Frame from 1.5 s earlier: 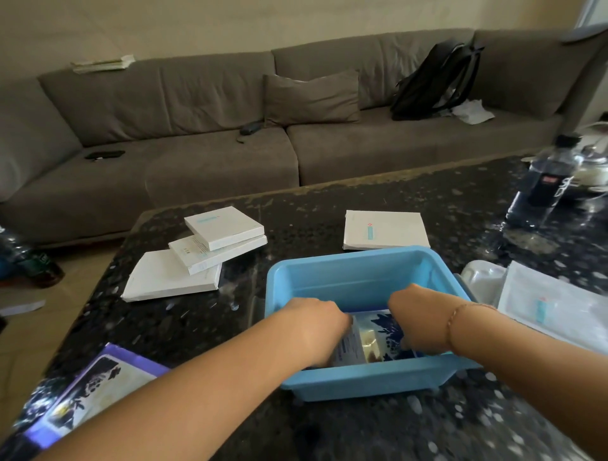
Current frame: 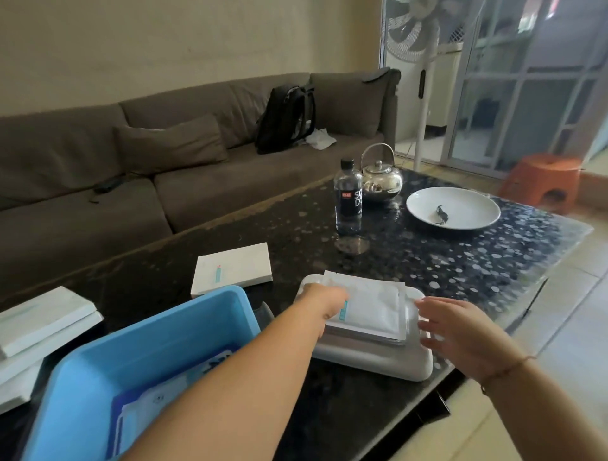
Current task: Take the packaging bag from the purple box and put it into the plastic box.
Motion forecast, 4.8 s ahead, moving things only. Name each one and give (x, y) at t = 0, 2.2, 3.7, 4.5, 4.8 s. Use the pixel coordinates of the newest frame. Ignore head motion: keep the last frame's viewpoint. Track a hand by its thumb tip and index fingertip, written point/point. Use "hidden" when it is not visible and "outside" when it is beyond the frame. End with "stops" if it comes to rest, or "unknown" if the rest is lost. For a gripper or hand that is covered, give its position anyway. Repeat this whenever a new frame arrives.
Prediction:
stack of white packaging bags: (364, 306) outside (161, 372) (175, 402) (175, 406)
left hand: (346, 293)/(329, 294) outside (110, 365)/(115, 337) (146, 450)/(170, 375) (157, 440)/(154, 400)
right hand: (410, 306)/(408, 306) outside (169, 362)/(184, 354) (194, 424)/(211, 407) (221, 399)/(224, 399)

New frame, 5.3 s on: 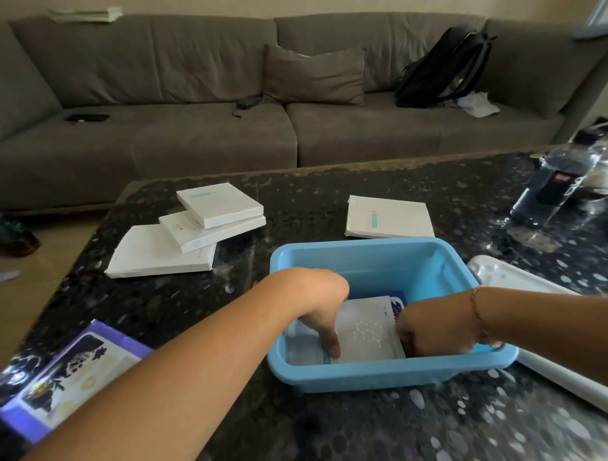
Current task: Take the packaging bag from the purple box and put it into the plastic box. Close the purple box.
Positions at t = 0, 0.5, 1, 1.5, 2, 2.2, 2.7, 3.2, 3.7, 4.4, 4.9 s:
purple box: (76, 382) (76, 382) (72, 419) outside outside outside outside outside outside outside outside
stack of white packaging bags: (351, 333) (352, 318) stops
left hand: (341, 351)/(329, 317) (199, 331)/(212, 283) outside/(151, 412) outside outside outside outside outside outside outside outside
right hand: (408, 349)/(407, 346) (295, 368)/(277, 351) (197, 395)/(180, 362) (102, 376)/(77, 333) (65, 366)/(60, 339) (67, 362)/(62, 343) (63, 419)/(11, 367) outside outside outside outside/(21, 434)

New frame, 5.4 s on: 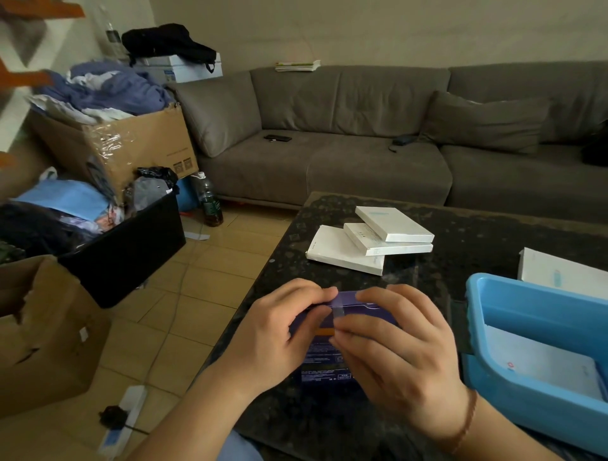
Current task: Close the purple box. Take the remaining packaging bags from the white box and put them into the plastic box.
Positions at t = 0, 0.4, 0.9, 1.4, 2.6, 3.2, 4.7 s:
purple box: (331, 340) (343, 336) (349, 327) outside (591, 276) stops
white box with teal label: (394, 223) (394, 223) (394, 223) (394, 223) (394, 223) (400, 227) (342, 293)
left hand: (324, 303)/(332, 284) (341, 309)/(339, 293) (343, 324)/(351, 282) outside/(583, 238) (513, 261)/(508, 239) (400, 248)/(407, 226) (334, 337)/(354, 292)
right hand: (337, 332)/(339, 329) (346, 335)/(336, 332) (351, 410)/(350, 406) outside outside (476, 235)/(474, 223) (344, 327)/(340, 306)

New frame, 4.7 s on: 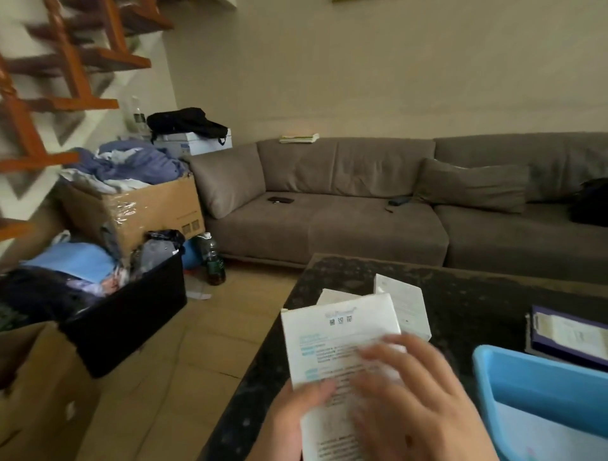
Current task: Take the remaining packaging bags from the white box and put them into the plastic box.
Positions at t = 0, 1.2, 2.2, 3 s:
white box with teal label: (347, 375) (391, 412) (389, 441) (372, 456)
left hand: (340, 431)/(358, 374) (384, 395)/(407, 359) (381, 454)/(392, 396) (346, 412)/(350, 410)
right hand: (350, 417)/(346, 392) (409, 349)/(392, 317) (399, 361)/(399, 367) (365, 368)/(356, 382)

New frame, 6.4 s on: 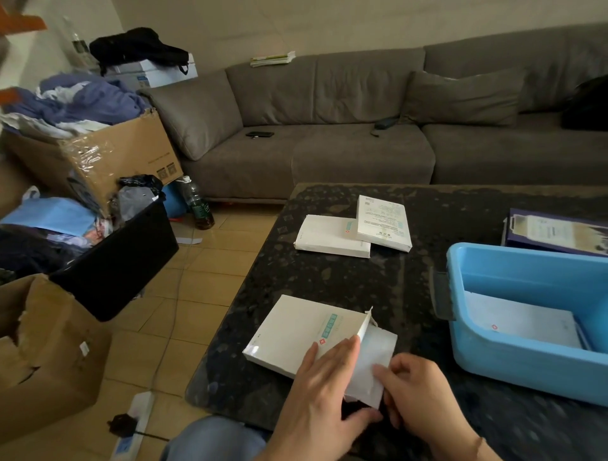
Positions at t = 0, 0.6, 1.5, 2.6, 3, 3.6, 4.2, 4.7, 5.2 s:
white box with teal label: hidden (304, 328) (297, 313) (297, 313) (297, 313) (310, 331) (297, 320) stops
white packaging bag: hidden (411, 388) outside (529, 326) stops

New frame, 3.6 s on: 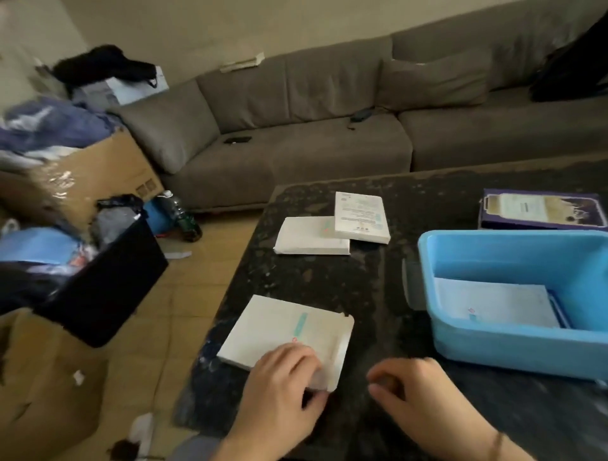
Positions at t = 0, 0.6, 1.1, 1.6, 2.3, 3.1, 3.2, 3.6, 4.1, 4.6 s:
white box with teal label: (287, 337) (268, 330) (268, 331) (270, 330) (285, 319) stops
white packaging bag: hidden hidden hidden (337, 356) (473, 400) (553, 251) (555, 244) (513, 296) (506, 304) (496, 302)
left hand: (331, 397)/(324, 371) (295, 349)/(297, 350) (298, 352)/(297, 356) (304, 356)/(299, 360) (451, 391)/(467, 369) (470, 199)/(466, 184) (475, 199)/(474, 180) (460, 254)/(463, 253) (441, 267)/(458, 274) (434, 245)/(434, 236)
right hand: (364, 389)/(365, 390) (302, 344)/(298, 327) (305, 350)/(310, 355) (371, 377)/(361, 364) (500, 409)/(495, 381) (605, 248)/(605, 233) (590, 236)/(586, 221) (533, 282)/(531, 276) (513, 312)/(495, 277) (509, 241)/(502, 211)

